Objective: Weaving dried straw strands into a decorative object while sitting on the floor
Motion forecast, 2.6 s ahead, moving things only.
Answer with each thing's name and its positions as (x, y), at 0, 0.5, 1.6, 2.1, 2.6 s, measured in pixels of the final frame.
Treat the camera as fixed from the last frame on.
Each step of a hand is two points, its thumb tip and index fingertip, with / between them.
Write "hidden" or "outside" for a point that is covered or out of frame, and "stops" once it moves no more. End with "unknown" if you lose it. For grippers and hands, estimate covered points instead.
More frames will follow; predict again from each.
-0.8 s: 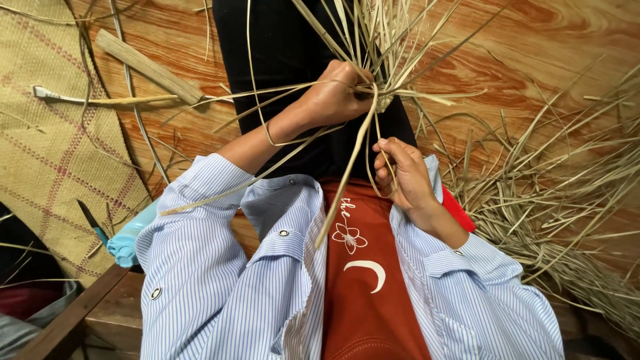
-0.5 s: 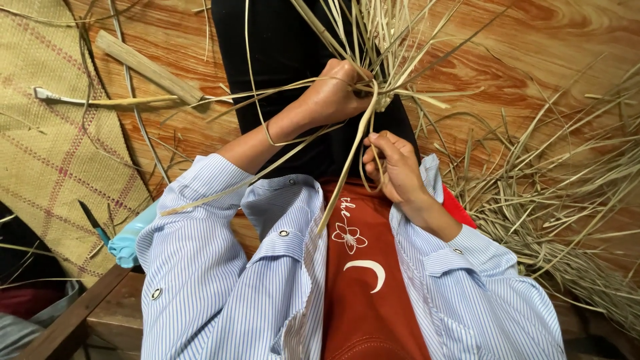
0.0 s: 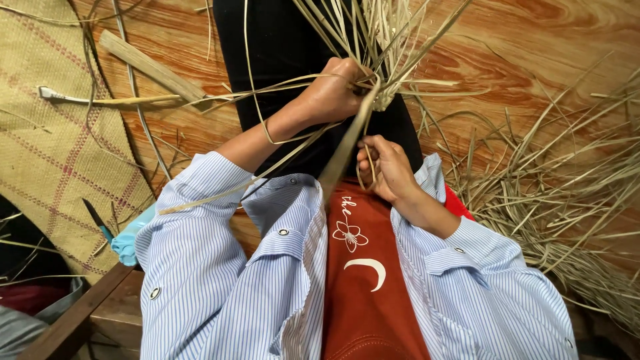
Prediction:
left hand: (377, 95)/(381, 92) (379, 105)/(377, 102) (375, 114)/(377, 115) (369, 112)/(378, 106) (372, 100)/(377, 92)
right hand: (370, 140)/(363, 145) (402, 90)/(402, 83) unknown

